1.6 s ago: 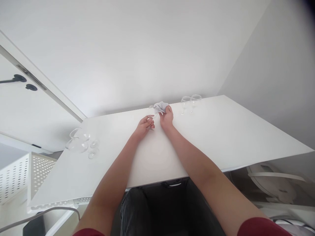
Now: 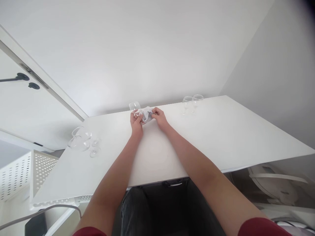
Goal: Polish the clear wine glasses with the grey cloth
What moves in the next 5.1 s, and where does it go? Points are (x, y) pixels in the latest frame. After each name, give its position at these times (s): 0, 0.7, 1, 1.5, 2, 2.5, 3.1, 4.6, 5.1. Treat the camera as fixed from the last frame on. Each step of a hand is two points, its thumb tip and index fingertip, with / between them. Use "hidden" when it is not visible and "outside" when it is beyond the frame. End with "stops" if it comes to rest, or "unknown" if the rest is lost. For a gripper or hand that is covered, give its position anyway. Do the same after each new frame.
grey cloth: (146, 114) (150, 113) (152, 112) (155, 111) (157, 112) (148, 110) (160, 115) (147, 112) (148, 119)
clear wine glass: (136, 110) (155, 111) (151, 111) (151, 112) (154, 113) (148, 112) (158, 113) (140, 115) (140, 115)
left hand: (143, 114)/(138, 111) (155, 119)/(153, 114) (153, 117)/(154, 122) (153, 116)/(153, 123) (154, 117)/(156, 123) (150, 120)/(148, 125) (155, 121)/(155, 125) (144, 112)/(142, 114) (143, 112)/(140, 112)

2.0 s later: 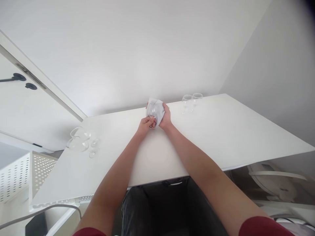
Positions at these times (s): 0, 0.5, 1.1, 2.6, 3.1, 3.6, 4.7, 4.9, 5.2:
grey cloth: (156, 111) (147, 110) (160, 114) (146, 111) (148, 118) (149, 124) (154, 117) (150, 119) (150, 122)
clear wine glass: (153, 112) (148, 112) (158, 112) (139, 114) (139, 115) (138, 115) (139, 113) (135, 113) (140, 112)
left hand: (153, 116)/(155, 122) (150, 119)/(148, 124) (155, 121)/(155, 124) (143, 112)/(141, 114) (143, 112)/(140, 111) (139, 111)/(141, 111) (139, 112)/(136, 108) (137, 111)/(132, 107) (145, 114)/(137, 107)
right hand: (164, 101)/(151, 107) (145, 114)/(144, 110) (167, 100)/(159, 105) (148, 116)/(144, 108) (147, 111)/(146, 115) (143, 117)/(145, 120) (158, 107)/(155, 113) (150, 109)/(148, 114) (146, 113)/(148, 116)

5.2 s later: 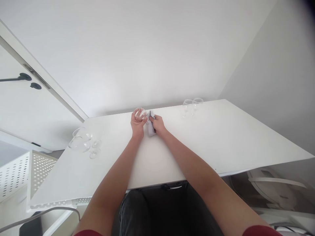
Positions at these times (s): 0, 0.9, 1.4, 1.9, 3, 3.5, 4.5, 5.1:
grey cloth: (151, 125) (156, 119) (160, 113) (149, 122) (147, 132) (160, 138) (202, 135) (201, 134)
clear wine glass: (142, 115) (143, 117) (139, 115) (137, 116) (141, 116) (160, 121) (198, 115) (198, 113)
left hand: (147, 116)/(138, 109) (150, 118)/(139, 111) (145, 115)/(135, 111) (145, 115)/(134, 111) (149, 118)/(141, 110) (150, 120)/(144, 107) (146, 116)/(145, 110) (149, 116)/(153, 118)
right hand: (147, 115)/(149, 118) (152, 114)/(154, 116) (160, 110)/(158, 108) (148, 122)/(145, 117) (148, 131)/(146, 130) (162, 138)/(157, 131) (204, 134)/(198, 124) (204, 133)/(201, 124)

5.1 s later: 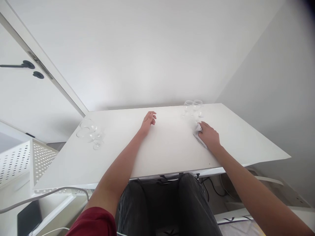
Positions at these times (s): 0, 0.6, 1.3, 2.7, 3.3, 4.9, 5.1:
grey cloth: (198, 133) (160, 117) (154, 121) (154, 119) (156, 115) hidden (152, 129)
left hand: (153, 113)/(156, 115) (156, 116)/(159, 116) (152, 116)/(151, 117) (147, 118)/(142, 113) (142, 120)/(144, 112) (98, 142)/(90, 139) (98, 140)/(91, 139)
right hand: (201, 133)/(199, 125) (159, 109)/(158, 111) (157, 110)/(157, 111) (159, 115)/(159, 110) (161, 111)/(164, 116) unknown

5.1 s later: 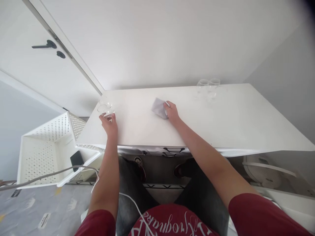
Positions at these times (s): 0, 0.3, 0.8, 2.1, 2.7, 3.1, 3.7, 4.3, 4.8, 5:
grey cloth: (159, 108) (159, 106) (165, 100) (160, 104) (164, 100) (158, 102) (163, 102) (168, 103) (170, 95) (177, 93)
clear wine glass: (104, 112) (105, 110) (156, 101) (157, 104) (159, 100) (155, 102) (156, 102) (161, 101) (163, 97) (159, 95)
left hand: (113, 115)/(107, 113) (113, 114)/(108, 112) (154, 108)/(150, 101) (159, 109)/(155, 102) (157, 104)/(155, 98) (145, 94)/(147, 101) (147, 95)/(147, 101) (153, 98)/(151, 102) (157, 102)/(155, 104) (155, 100)/(153, 102)
right hand: (163, 101)/(164, 107) (165, 100)/(165, 106) (173, 97)/(170, 99) (160, 109)/(157, 93) (167, 95)/(166, 88) (160, 102)/(156, 96) unknown

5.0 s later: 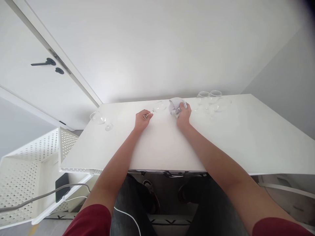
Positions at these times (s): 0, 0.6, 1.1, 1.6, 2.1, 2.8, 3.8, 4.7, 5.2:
grey cloth: (177, 106) (165, 108) (162, 109) (160, 113) (161, 110) (165, 108) (157, 113) (157, 121) (156, 119)
clear wine glass: (157, 109) (161, 110) (161, 110) (157, 109) (157, 108) (161, 112) (152, 110) (148, 111) (147, 110)
left hand: (153, 114)/(150, 117) (156, 116)/(152, 120) (155, 115)/(156, 118) (152, 113)/(151, 113) (151, 114)/(150, 114) (157, 118)/(156, 119) (156, 116)/(157, 118) (146, 109)/(151, 106) (146, 110)/(149, 105)
right hand: (179, 102)/(181, 100) (173, 101)/(165, 104) (169, 103)/(164, 105) (166, 105)/(162, 107) (167, 105)/(162, 105) (158, 113)/(156, 113) (158, 111)/(155, 106) (155, 113)/(154, 118) (151, 118)/(155, 119)

